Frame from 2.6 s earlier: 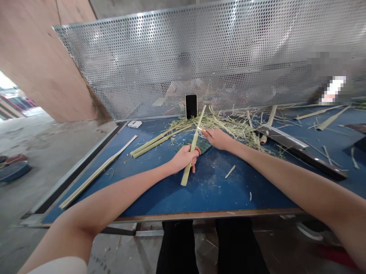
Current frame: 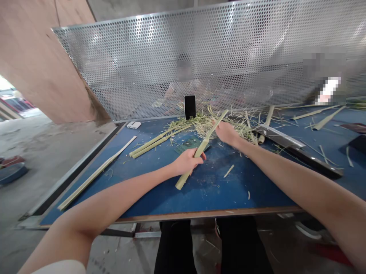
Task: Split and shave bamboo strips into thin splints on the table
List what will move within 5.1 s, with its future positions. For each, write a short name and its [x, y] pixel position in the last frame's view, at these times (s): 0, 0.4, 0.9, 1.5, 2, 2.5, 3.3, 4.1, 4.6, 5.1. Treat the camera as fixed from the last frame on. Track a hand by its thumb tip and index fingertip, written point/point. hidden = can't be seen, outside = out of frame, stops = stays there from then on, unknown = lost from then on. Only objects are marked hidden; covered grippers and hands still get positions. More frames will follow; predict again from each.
tapered bamboo strip: [202, 148] [192, 143] [194, 146] stops
small carving knife: [216, 126] [208, 126] [203, 135] [207, 129] [207, 130] [208, 128] [214, 119] [205, 133] stops
left hand: [203, 162]/[204, 160] [199, 152]/[199, 151] [200, 155]/[200, 154] stops

